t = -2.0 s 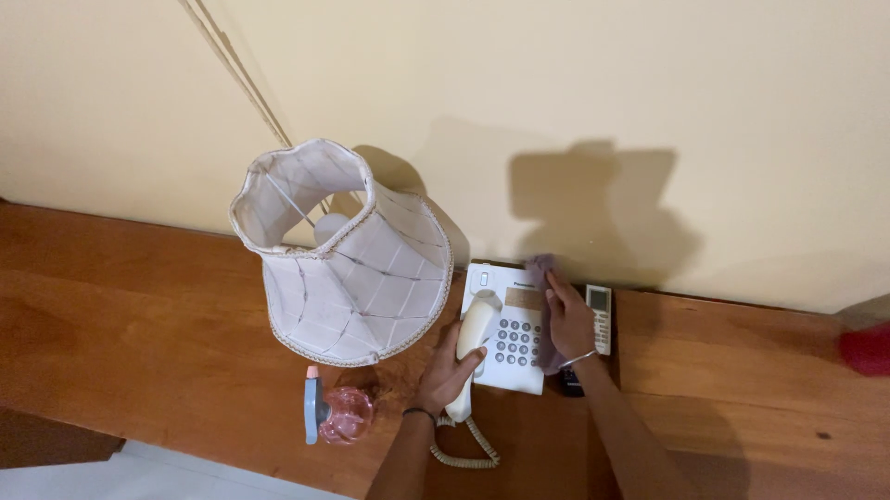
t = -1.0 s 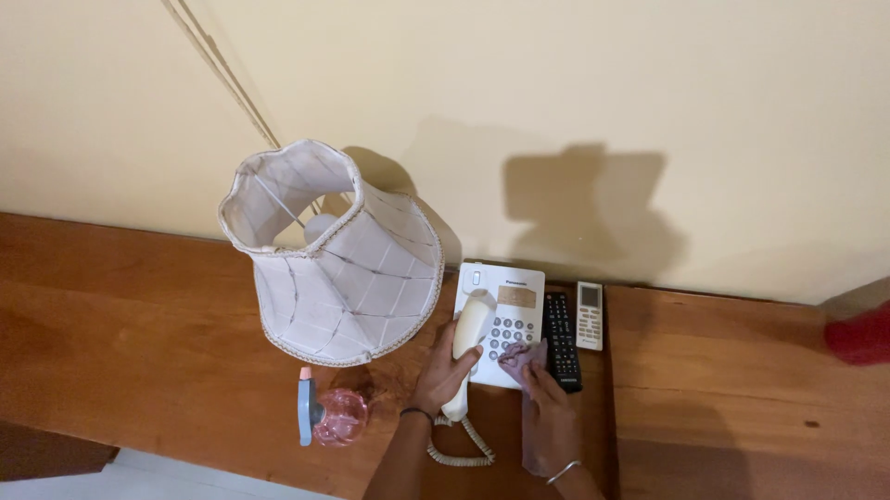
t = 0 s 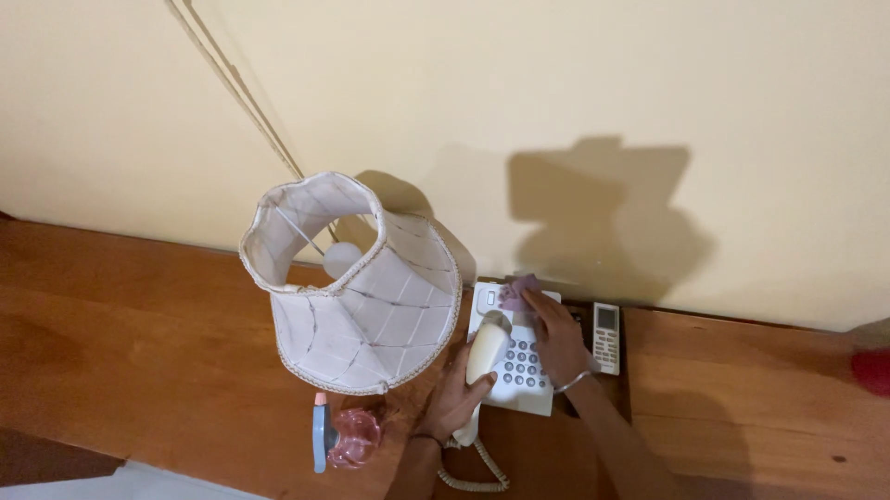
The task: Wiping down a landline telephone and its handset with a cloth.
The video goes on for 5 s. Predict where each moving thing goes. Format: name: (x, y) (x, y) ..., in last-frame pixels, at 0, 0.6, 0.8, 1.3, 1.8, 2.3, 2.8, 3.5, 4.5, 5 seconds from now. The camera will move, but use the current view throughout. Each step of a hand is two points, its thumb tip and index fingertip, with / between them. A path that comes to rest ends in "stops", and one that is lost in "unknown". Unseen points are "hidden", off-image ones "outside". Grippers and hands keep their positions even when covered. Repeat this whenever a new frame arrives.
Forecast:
cream telephone handset: (478, 378) (472, 381) (470, 381) (473, 382) (466, 390) (446, 403) (450, 390) (471, 371) stops
purple cleaning cloth: (521, 296) (544, 306) (546, 306) (496, 291) (530, 296) (523, 356) (496, 307) (540, 418) (521, 314) (514, 368)
left hand: (491, 379)/(477, 339) (482, 386)/(478, 354) (483, 384)/(478, 350) (486, 382)/(480, 355) (478, 385)/(468, 356) (457, 397)/(442, 367) (463, 382)/(449, 350) (484, 371)/(477, 342) stops
right hand: (534, 323)/(524, 292) (508, 319)/(486, 300) (507, 318)/(487, 303) (506, 319)/(485, 296) (494, 295)/(484, 271) (473, 390)/(462, 373) (504, 332)/(501, 310) (487, 423)/(477, 399) (525, 336)/(519, 313) (528, 407)/(512, 380)

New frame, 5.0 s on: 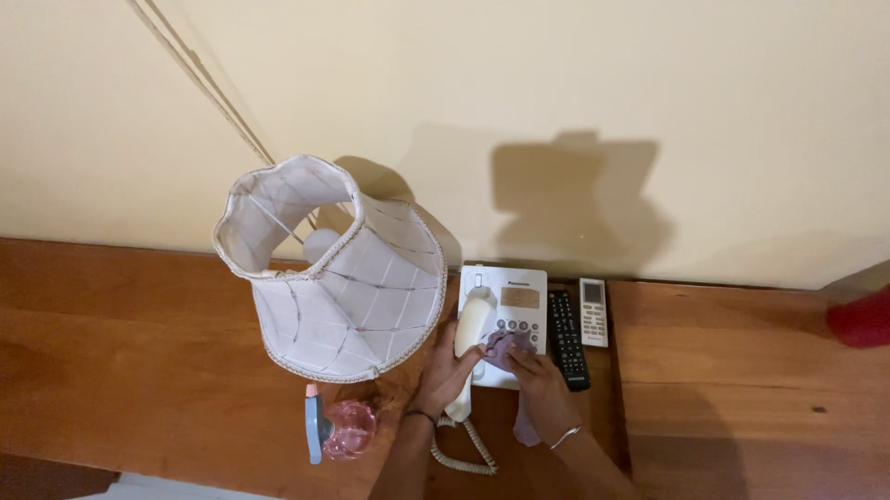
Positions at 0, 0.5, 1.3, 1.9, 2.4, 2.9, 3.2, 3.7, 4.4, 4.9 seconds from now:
purple cleaning cloth: (509, 349) (514, 316) (503, 280) (499, 270) (519, 266) (500, 260) (520, 266) (499, 263) (550, 299) (550, 316)
right hand: (525, 385)/(507, 360) (523, 379)/(502, 326) (518, 306)/(503, 289) (505, 281)/(478, 268) (536, 291)/(523, 266) (505, 279)/(478, 264) (532, 277)/(521, 255) (510, 274)/(500, 259) (546, 315)/(562, 292) (547, 302)/(554, 288)

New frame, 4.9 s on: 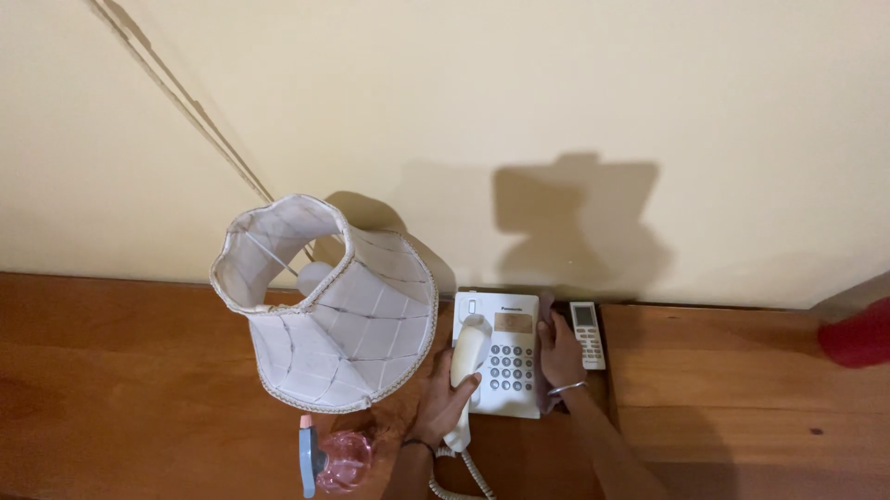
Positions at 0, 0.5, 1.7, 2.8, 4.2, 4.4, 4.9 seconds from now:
purple cleaning cloth: (545, 342) (540, 396) (534, 386) (528, 398) (531, 362) (515, 301) (515, 368)
right hand: (541, 327)/(549, 313) (542, 372)/(547, 352) (538, 347)/(548, 327) (504, 451)/(497, 397) (537, 360)/(522, 337) (515, 327)/(502, 303) (516, 400)/(499, 386)

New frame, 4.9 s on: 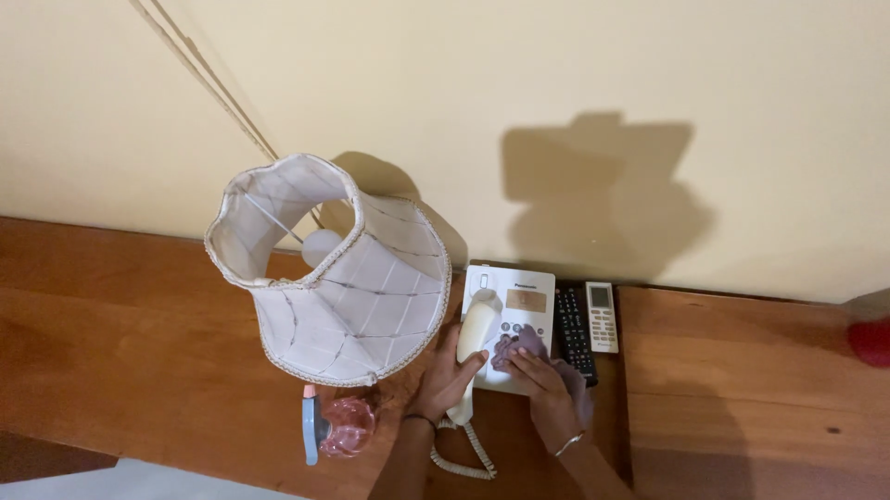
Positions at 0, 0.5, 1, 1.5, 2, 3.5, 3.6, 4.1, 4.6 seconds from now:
purple cleaning cloth: (523, 349) (529, 335) (517, 366) (534, 303) (533, 356) (536, 393) (529, 384) (515, 391) (543, 428)
right hand: (522, 381)/(506, 365) (520, 306)/(522, 274) (509, 389)/(501, 377) (540, 323)/(529, 290) (533, 377)/(533, 322) (534, 422)/(528, 382) (522, 419)/(509, 385) (493, 431)/(473, 382) (477, 403)/(469, 374)

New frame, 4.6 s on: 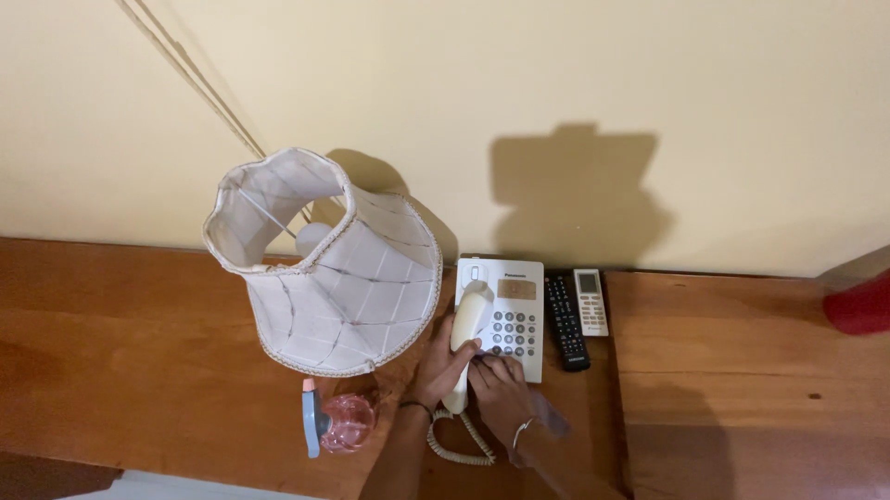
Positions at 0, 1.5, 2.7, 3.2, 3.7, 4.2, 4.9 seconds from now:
cream telephone handset: (463, 346) (450, 365) (456, 352) stops
purple cleaning cloth: (542, 408) (484, 297) (474, 286) stops
left hand: (474, 345)/(465, 315) (461, 356)/(447, 327) (466, 341)/(455, 318) (464, 346)/(455, 322) (465, 345)/(449, 322) (462, 346)/(452, 323) (462, 347)/(456, 327)
right hand: (476, 389)/(468, 361) (485, 302)/(471, 282) (489, 308)/(474, 273) (485, 310)/(473, 277) (482, 305)/(484, 271) (471, 309)/(466, 270) (481, 307)/(467, 269)

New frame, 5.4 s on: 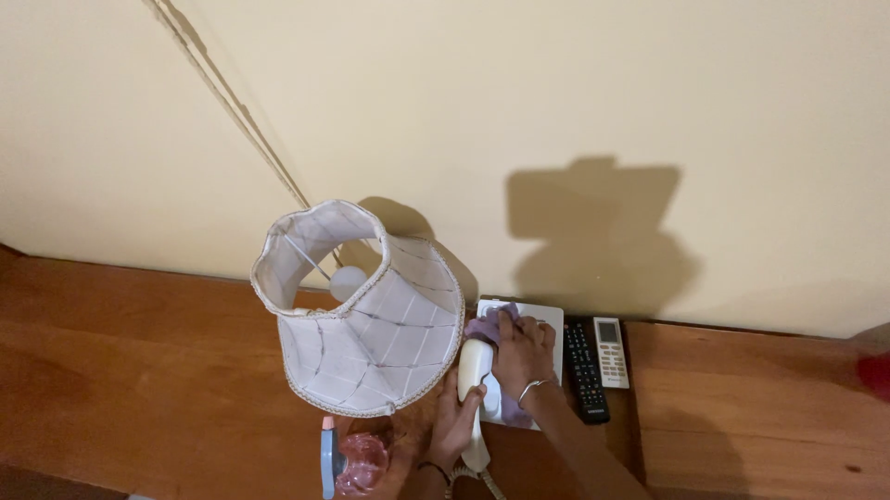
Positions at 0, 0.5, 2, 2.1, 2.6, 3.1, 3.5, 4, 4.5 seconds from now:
purple cleaning cloth: (491, 328) (492, 328) (492, 319) (493, 319) (491, 317) (528, 369) (530, 361) (523, 405) (535, 410)
right hand: (501, 347)/(507, 315) (493, 350)/(494, 312) (498, 336)/(479, 313) (502, 332)/(487, 310) (498, 340)/(480, 319) (505, 394)/(496, 361) (495, 371)/(495, 341) (503, 432)/(489, 408) (501, 410)/(491, 375)

